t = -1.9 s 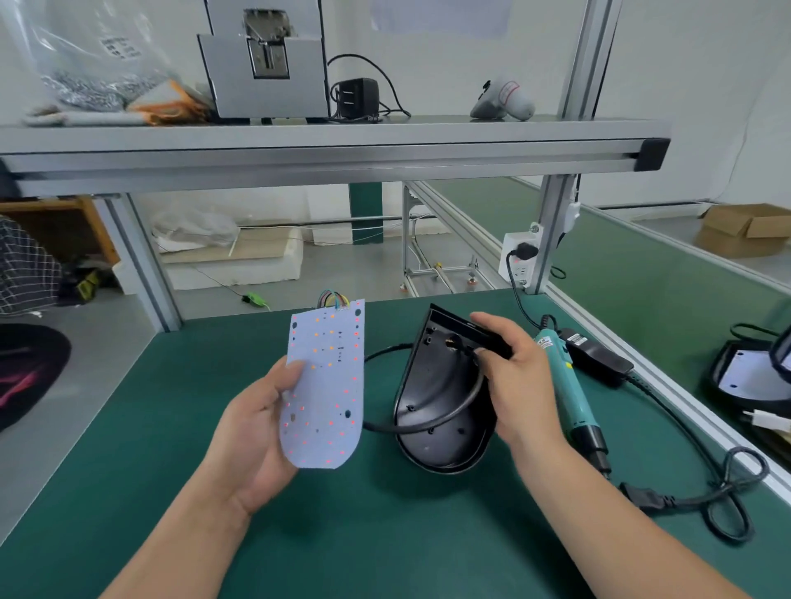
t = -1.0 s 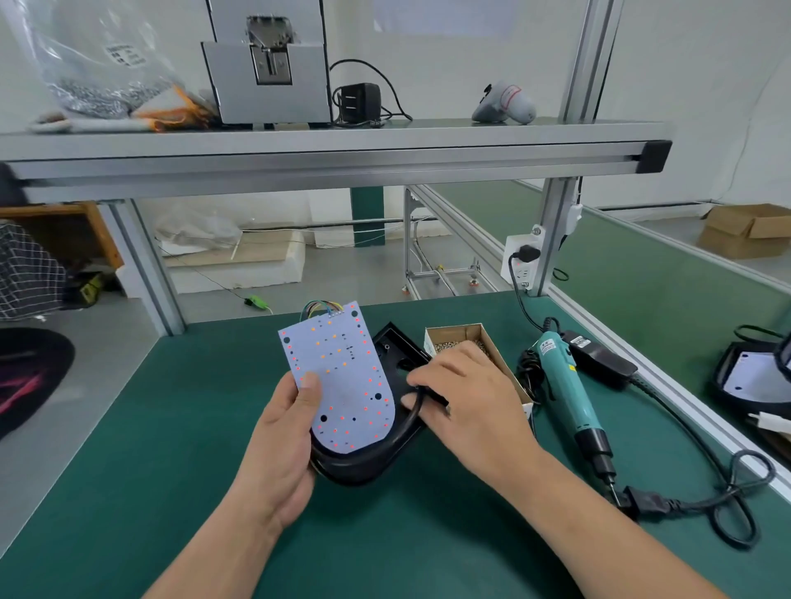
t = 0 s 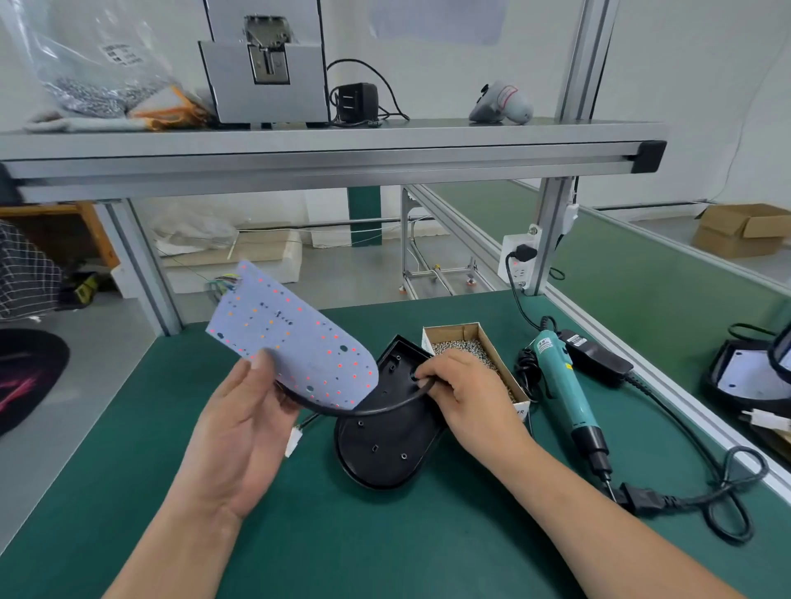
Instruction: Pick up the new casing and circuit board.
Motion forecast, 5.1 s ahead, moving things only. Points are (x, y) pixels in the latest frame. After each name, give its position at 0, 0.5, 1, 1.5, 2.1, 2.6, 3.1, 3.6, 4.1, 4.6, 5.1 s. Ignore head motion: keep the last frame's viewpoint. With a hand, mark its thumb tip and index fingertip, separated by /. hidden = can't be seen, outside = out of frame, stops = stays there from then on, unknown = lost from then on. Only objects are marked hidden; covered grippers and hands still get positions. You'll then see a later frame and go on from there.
white LED circuit board with cable: (294, 340) (378, 424) (365, 460) (376, 453) (413, 455) (420, 451) (411, 442) (417, 439) (440, 426) (449, 429) (448, 423)
black plastic casing: (391, 417) (431, 394) (416, 361) (388, 358) (402, 371) (399, 371) (373, 383) (380, 391) (390, 402) (415, 401) (418, 394)
left hand: (264, 351)/(292, 325) (348, 399)/(372, 386) (345, 427)/(373, 411) (359, 419)/(371, 425) (395, 432)/(383, 450) (402, 431)/(385, 453) (395, 419)/(381, 447) (391, 417)/(399, 451) (380, 420)/(351, 365) (364, 402)/(368, 371) (273, 376)/(275, 404)
right hand: (432, 386)/(418, 379) (432, 369)/(425, 373) (443, 364)/(431, 364) (429, 378)/(432, 359) (439, 382)/(424, 379) (453, 390)/(440, 375) (454, 343)/(421, 358) (403, 375)/(414, 369) (431, 357)/(452, 372) (431, 360)/(460, 376) (443, 351)/(463, 367)

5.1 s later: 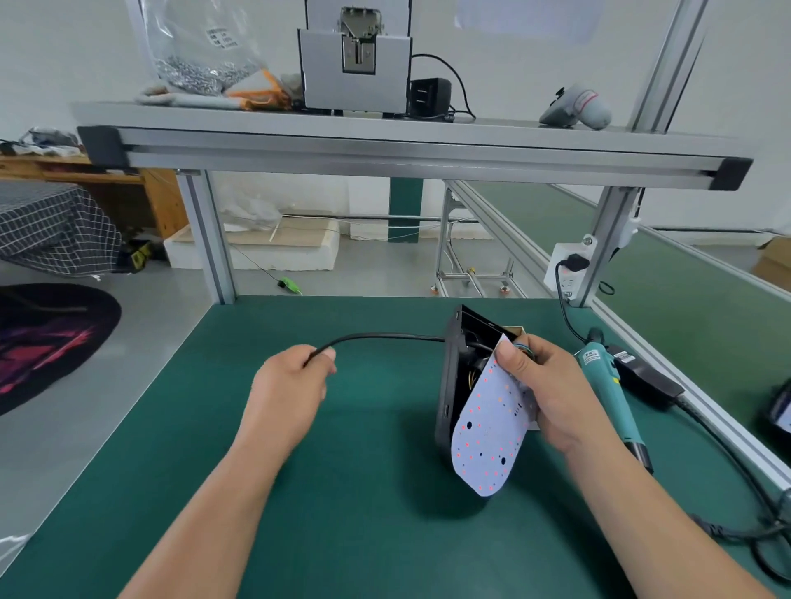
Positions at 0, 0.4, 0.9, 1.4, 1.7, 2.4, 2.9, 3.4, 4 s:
white LED circuit board with cable: (492, 417) (507, 425) (494, 423) (511, 406) (510, 405) (453, 441) (467, 456) stops
black plastic casing: (463, 385) (472, 407) (462, 408) (482, 389) (486, 383) (416, 394) stops
left hand: (325, 350)/(324, 377) (280, 344)/(280, 349) (239, 314)/(234, 316) (398, 413)/(396, 400) (356, 390)/(348, 398) (413, 390)/(412, 397) (402, 381)/(397, 388) (409, 386)/(406, 375) (404, 383)/(403, 378)
right hand: (496, 346)/(510, 366) (503, 355)/(495, 358) (499, 350)/(495, 362) (521, 329)/(511, 348) (523, 331)/(522, 351) (448, 359)/(484, 386) (432, 367)/(442, 350) (429, 353)/(431, 337) (429, 352)/(432, 338)

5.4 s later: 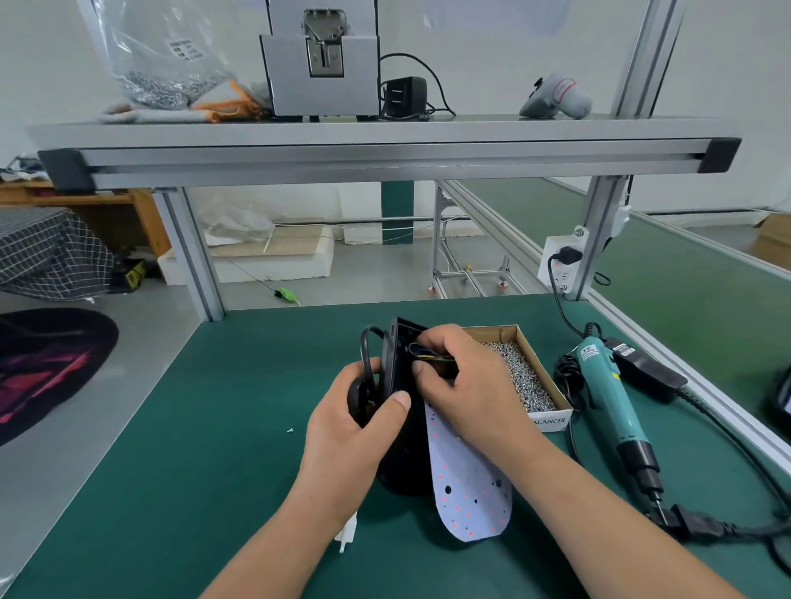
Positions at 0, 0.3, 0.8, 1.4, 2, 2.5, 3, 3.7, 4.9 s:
white LED circuit board with cable: (465, 467) (463, 466) (464, 459) (461, 462) (460, 464) (461, 453) (438, 411) (423, 421) (421, 436)
black plastic casing: (408, 414) (411, 413) (409, 407) (407, 411) (405, 412) (403, 402) (422, 404) (423, 420) (420, 434)
left hand: (399, 398)/(393, 367) (398, 402)/(397, 371) (400, 403)/(399, 373) (402, 405)/(401, 373) (396, 400)/(401, 371) (372, 390)/(382, 385) (390, 381)/(403, 367) (390, 410)/(392, 386) (403, 399)/(401, 390)
right hand: (418, 364)/(416, 348) (424, 362)/(420, 354) (427, 354)/(425, 348) (425, 358)/(419, 359) (420, 378)/(407, 354) (461, 394)/(471, 385) (466, 360)/(467, 352) (441, 373)/(450, 333) (440, 390)/(430, 389)

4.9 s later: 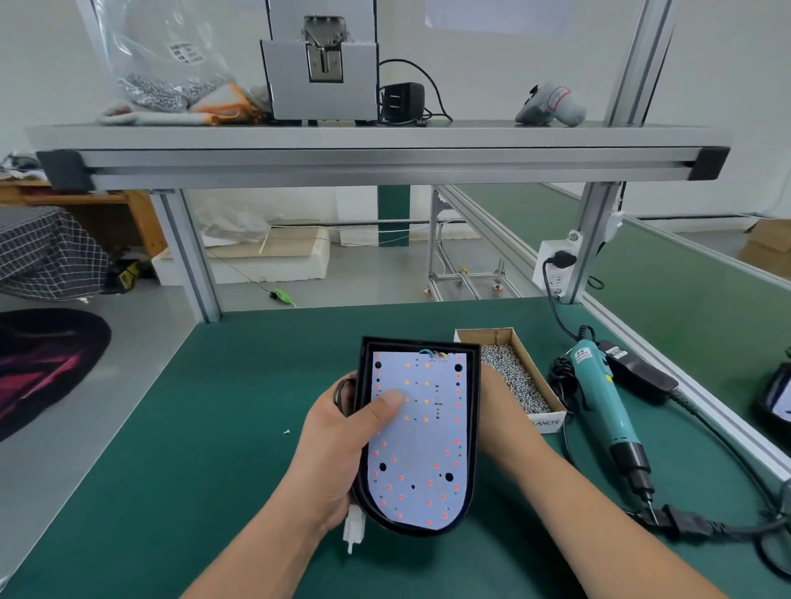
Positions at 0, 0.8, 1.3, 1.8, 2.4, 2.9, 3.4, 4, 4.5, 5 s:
white LED circuit board with cable: (418, 437) (404, 426) (401, 432) (404, 435) (418, 433) (432, 416) (426, 417) (416, 413) (359, 382) (399, 425)
black plastic casing: (417, 435) (406, 426) (402, 433) (405, 436) (418, 433) (431, 416) (423, 417) (415, 414) (360, 378) (399, 422)
left hand: (400, 401)/(397, 392) (383, 386)/(379, 382) (386, 388)/(381, 383) (387, 389)/(383, 387) (400, 384)/(383, 382) (403, 378)/(381, 364) (390, 379)/(371, 412) (395, 382)/(397, 391) (341, 371)/(362, 373) (392, 399)/(415, 410)
right hand: (436, 392)/(426, 391) (431, 379)/(429, 353) (427, 381)/(423, 357) (426, 380)/(420, 367) (435, 373)/(431, 362) (447, 364)/(445, 356) (441, 364)/(443, 362) (450, 340)/(445, 361) (391, 575)/(371, 572) (448, 438)/(428, 444)

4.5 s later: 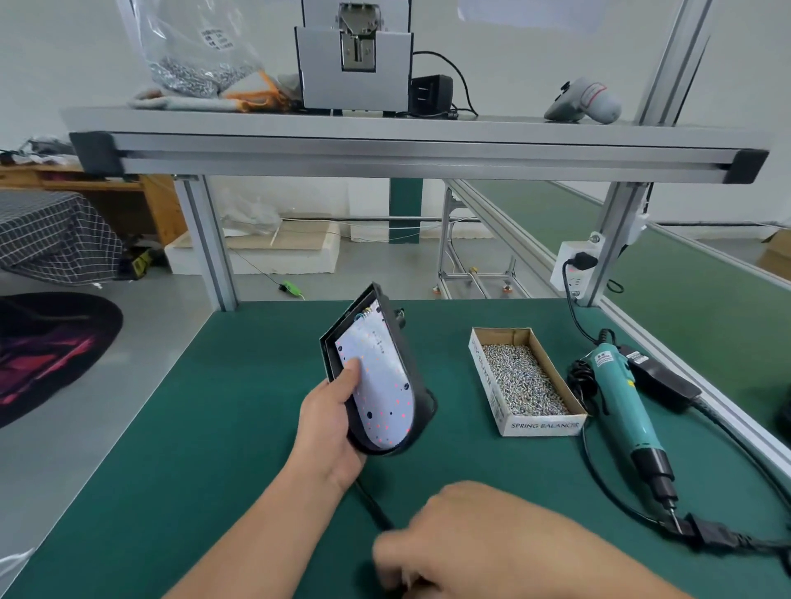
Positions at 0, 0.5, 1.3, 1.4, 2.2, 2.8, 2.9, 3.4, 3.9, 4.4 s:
white LED circuit board with cable: (377, 375) (419, 420) (415, 411) (411, 407) (415, 411) (418, 413) (424, 428) (427, 426) stops
black plastic casing: (378, 372) (419, 417) (415, 410) (411, 407) (415, 412) (414, 416) (420, 430) (422, 426) (431, 426) (428, 428)
left hand: (360, 364)/(381, 367) (413, 393)/(435, 405) (400, 378)/(419, 369) (403, 377)/(419, 370) (413, 381)/(433, 376) (405, 377)/(422, 374) (410, 388)/(422, 381) (405, 386)/(422, 376) (410, 385)/(431, 378) (413, 389)/(435, 380)
right hand: (411, 570)/(390, 565) (467, 436)/(447, 441) (450, 402)/(440, 411) (461, 404)/(450, 420) (443, 388)/(450, 403) (449, 389)/(454, 401) (455, 392)/(453, 397) (465, 380)/(463, 384) (476, 397)/(462, 391) (474, 389)/(464, 389)

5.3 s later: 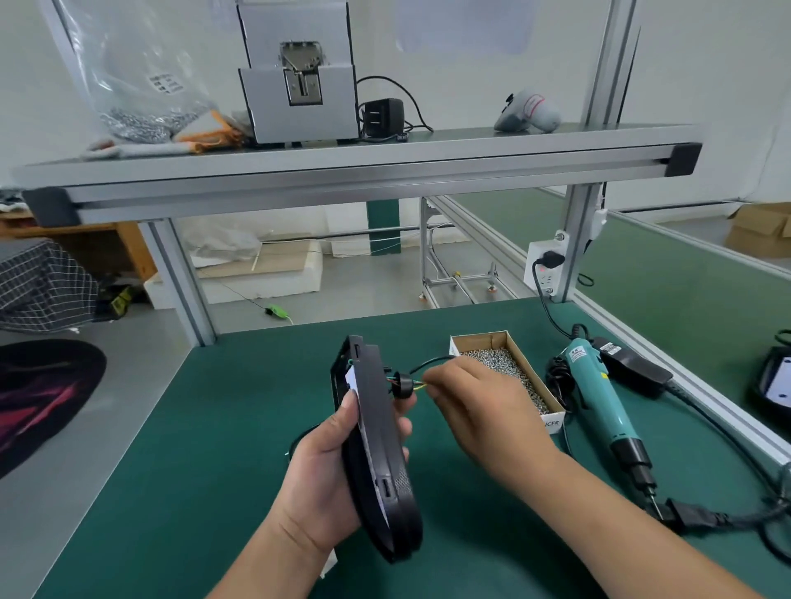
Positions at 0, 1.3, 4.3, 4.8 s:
white LED circuit board with cable: (353, 389) (376, 441) hidden hidden
left hand: (359, 400)/(388, 398) (369, 390)/(401, 386) unknown
right hand: (435, 385)/(429, 378) (426, 391)/(447, 399) (419, 410)/(417, 400) (420, 402)/(407, 379)

